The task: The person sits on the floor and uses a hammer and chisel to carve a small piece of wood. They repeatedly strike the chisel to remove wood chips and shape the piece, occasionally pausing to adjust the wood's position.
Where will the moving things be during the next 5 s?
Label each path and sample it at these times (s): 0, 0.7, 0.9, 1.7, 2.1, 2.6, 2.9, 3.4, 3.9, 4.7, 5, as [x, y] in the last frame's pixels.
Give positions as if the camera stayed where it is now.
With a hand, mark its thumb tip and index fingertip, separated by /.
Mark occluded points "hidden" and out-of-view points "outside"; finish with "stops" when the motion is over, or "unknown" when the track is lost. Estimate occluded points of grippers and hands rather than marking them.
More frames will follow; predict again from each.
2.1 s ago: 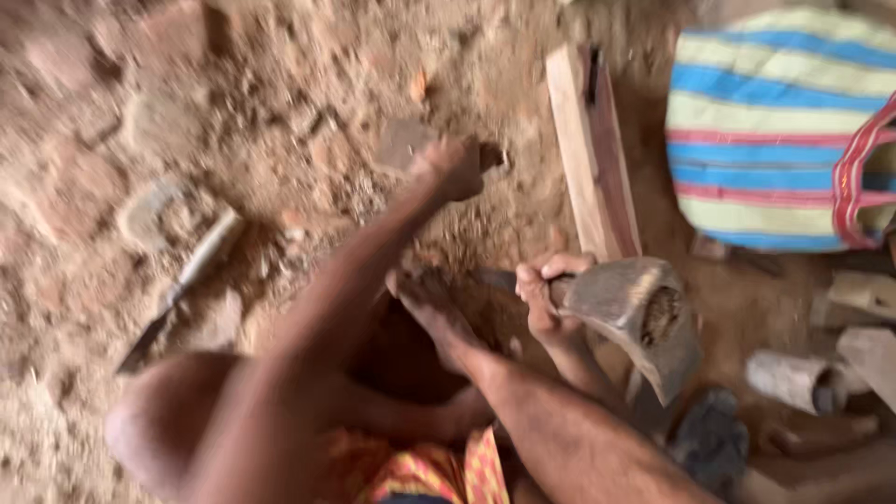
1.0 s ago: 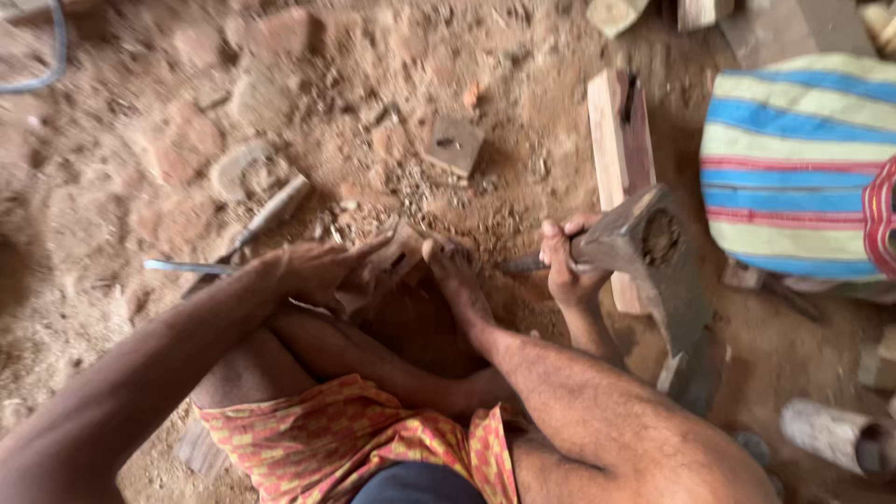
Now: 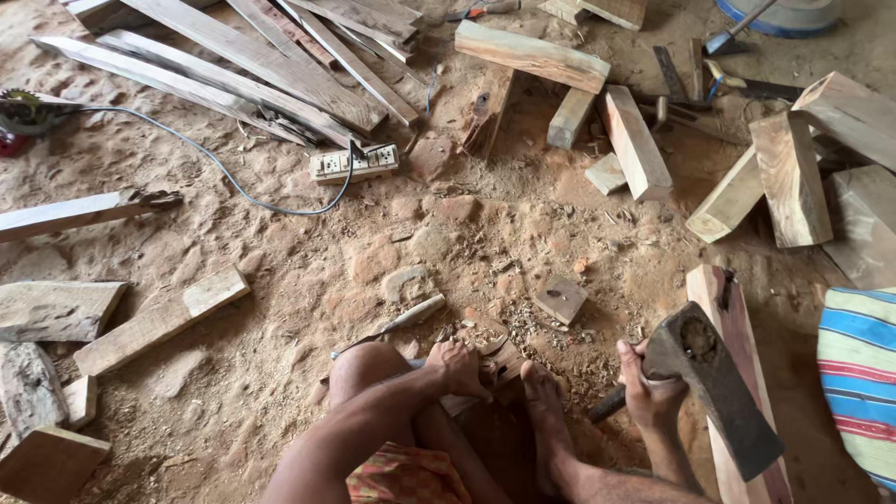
adze-style hammer with dark handle: [669, 357] [669, 378] [671, 378] [678, 386] [697, 406] [743, 457] [753, 458] [762, 467] [769, 467] [723, 383] [706, 352]
chisel with brown wooden handle: [441, 360] [458, 358] [455, 360] [447, 362] [485, 343] [600, 332] [606, 331] [617, 335] [630, 340] [620, 342] [599, 349]
left hand: [495, 405]/[464, 376] [517, 380]/[506, 352] [516, 390]/[510, 351] [506, 408]/[510, 367] [541, 338]/[524, 301] [629, 352]/[643, 307] [643, 352]/[638, 300] [661, 363]/[652, 304] [669, 346]/[660, 291] [641, 364]/[644, 317] [624, 372]/[634, 328]
right hand: [627, 346]/[632, 358] [624, 362]/[632, 368] [627, 365]/[635, 370] [631, 372]/[646, 371] [633, 385]/[648, 391] [672, 419]/[692, 420] [683, 422]/[704, 423] [686, 430]/[708, 433] [694, 433]/[715, 433] [518, 414]/[526, 419] [654, 394]/[680, 399]

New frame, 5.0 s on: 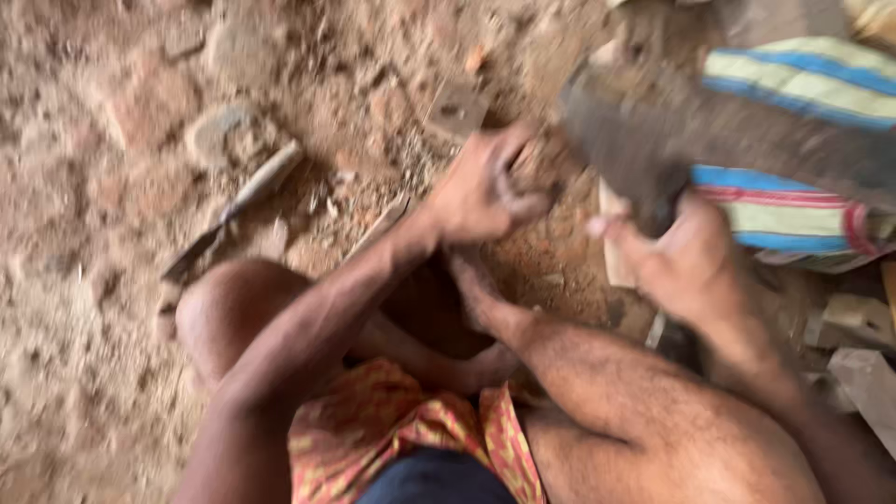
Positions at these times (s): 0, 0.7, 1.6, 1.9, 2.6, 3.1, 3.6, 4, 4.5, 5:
adze-style hammer with dark handle: [651, 161] [646, 140] [616, 160] [614, 206] [617, 198] [630, 230] [623, 258] [616, 234] [630, 238] [636, 242]
chisel with brown wooden handle: [521, 175] [536, 168] [527, 176] [484, 219] [512, 184] [532, 166] [522, 121] [525, 114] [489, 157] [530, 148]
left hand: [552, 199]/[563, 141] [554, 198]/[564, 148] [530, 216]/[536, 189] [506, 229]/[506, 174] [535, 192]/[533, 140] [550, 161]/[554, 122] [547, 131]/[538, 110] [537, 127]/[533, 118] [530, 178]/[518, 138] [570, 182]/[569, 117]
right hand: [592, 222]/[614, 218] [584, 205]/[615, 180] [574, 229]/[588, 223] [563, 199]/[573, 188] [566, 187]/[584, 178] [581, 202]/[597, 200] [569, 229]/[590, 222] [560, 208]/[581, 200] [565, 212]/[585, 205] [575, 215]/[595, 210]

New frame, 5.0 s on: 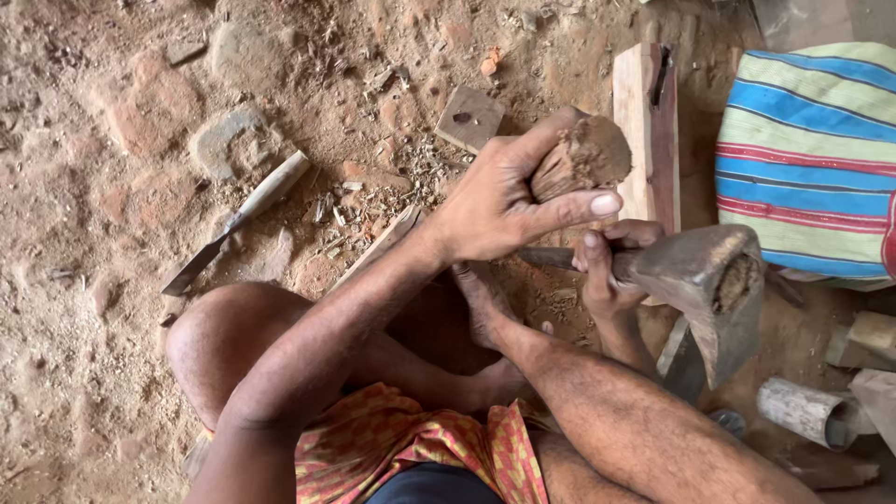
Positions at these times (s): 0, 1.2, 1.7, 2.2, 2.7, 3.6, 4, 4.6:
adze-style hammer with dark handle: [658, 267] [677, 274] [674, 246] [671, 215] [667, 182] [609, 217] [667, 237] [674, 286]
chisel with brown wooden handle: [549, 171] [565, 160] [565, 180] [528, 227] [542, 197] [450, 293] [549, 186] [545, 130]
left hand: [592, 214]/[593, 136] [593, 182]/[601, 112] [583, 215]/[587, 172] [560, 263]/[573, 217] [576, 228]/[593, 182] [474, 313]/[477, 293] [579, 190]/[575, 140] [546, 150]/[545, 125]
right hand: [594, 234]/[616, 230] [624, 244]/[642, 241] [452, 261]/[454, 237] [436, 288]/[443, 294] [605, 238]/[634, 244] [567, 251]/[579, 242] [600, 219]/[625, 219] [614, 245]/[643, 250]

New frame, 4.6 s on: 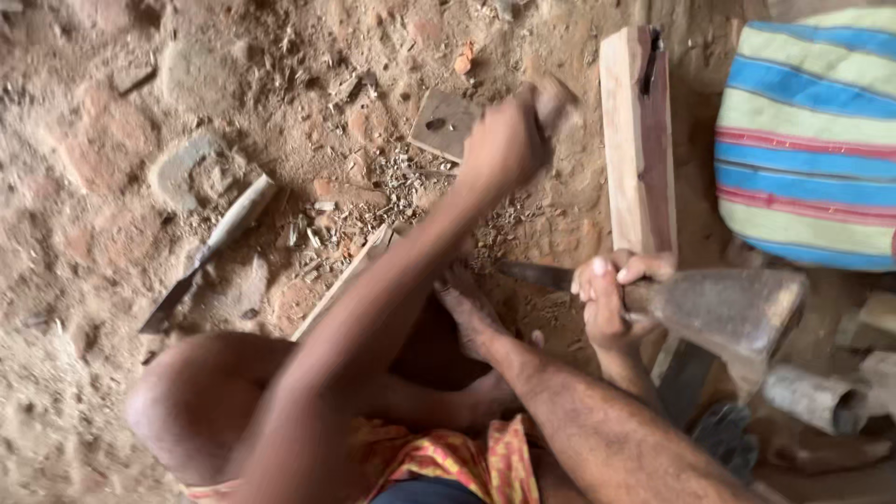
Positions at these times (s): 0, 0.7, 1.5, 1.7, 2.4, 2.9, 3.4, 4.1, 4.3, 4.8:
adze-style hammer with dark handle: [665, 298] [675, 297] [703, 301] [708, 297] [720, 286] [703, 288] [687, 246] [663, 179] [655, 158] [628, 184]
chisel with brown wooden handle: [528, 129] [516, 195] [551, 176] [568, 166] [559, 114] [548, 158] [547, 191] [543, 197] [528, 202] [537, 200]
left hand: [529, 151]/[528, 123] [572, 235]/[569, 157] [595, 210]/[577, 117] [600, 162]/[603, 72] [575, 118]/[592, 63] [579, 192]/[594, 123] [567, 224]/[582, 136] [557, 220]/[569, 148] [554, 232]/[566, 190] [528, 233]/[547, 189]
right hand: [602, 256]/[632, 261] [601, 257]/[630, 260] [621, 260]/[654, 262] [627, 260]/[659, 261] [639, 253]/[668, 254] [635, 251]/[667, 240] [431, 268]/[445, 237] [420, 310]/[437, 305] [582, 259]/[618, 241] [425, 314]/[440, 292]

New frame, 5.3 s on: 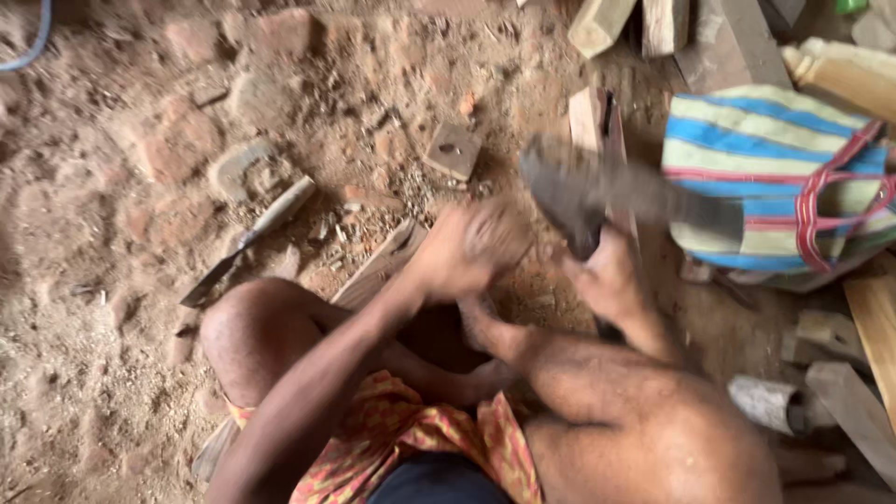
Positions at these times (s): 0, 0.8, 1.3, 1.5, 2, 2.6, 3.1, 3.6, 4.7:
adze-style hammer with dark handle: [581, 207] [597, 216] [596, 237] [587, 256] [589, 264] [575, 235] [576, 235] [567, 220] [547, 215]
chisel with brown wooden handle: [483, 238] [498, 211] [524, 137] [515, 158] [485, 176] [334, 231] [344, 217] [312, 225] [347, 228]
left hand: [496, 262]/[501, 226] [523, 214]/[514, 208] [547, 131]/[534, 136] [509, 172]/[506, 140] [518, 165]/[513, 175] [404, 269]/[420, 232] [403, 264]/[412, 236] [387, 280]/[415, 224] [425, 237]/[416, 203]
right hand: [548, 249]/[560, 220] [550, 213]/[554, 214] [553, 227]/[554, 230] [548, 242]/[553, 236] [547, 235]/[549, 236] [528, 230]/[533, 233] [537, 226]/[540, 225] [527, 217]/[535, 210] [509, 210]/[516, 205]

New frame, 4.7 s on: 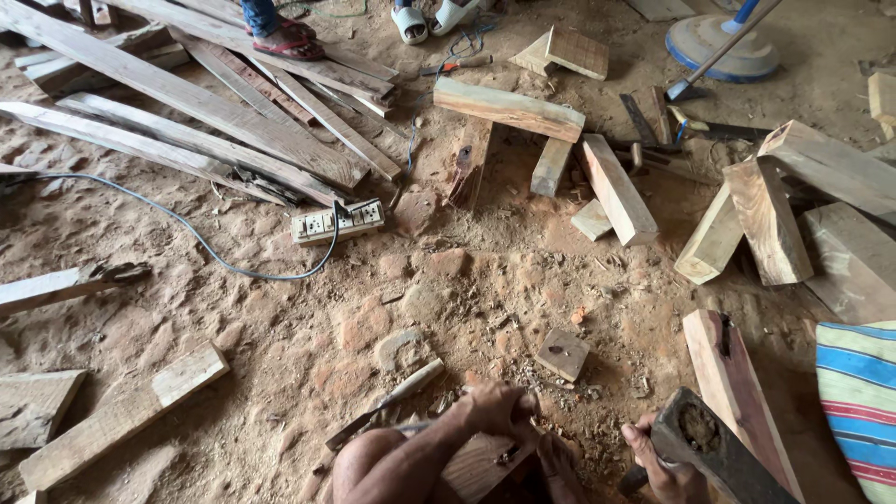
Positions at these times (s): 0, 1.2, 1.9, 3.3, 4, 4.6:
adze-style hammer with dark handle: [672, 441] [690, 455] [695, 439] outside stops
chisel with brown wooden handle: [469, 417] [448, 414] stops
left hand: [538, 440]/[533, 405] [480, 399]/[477, 361] [440, 387]/[448, 346] [336, 489]/[314, 464] [382, 433]/[328, 392] outside/[46, 266]
right hand: [629, 428]/[637, 424] [649, 451]/[659, 446] [661, 448]/[657, 441] [604, 440]/[585, 409] outside/[559, 492] outside/[569, 475]

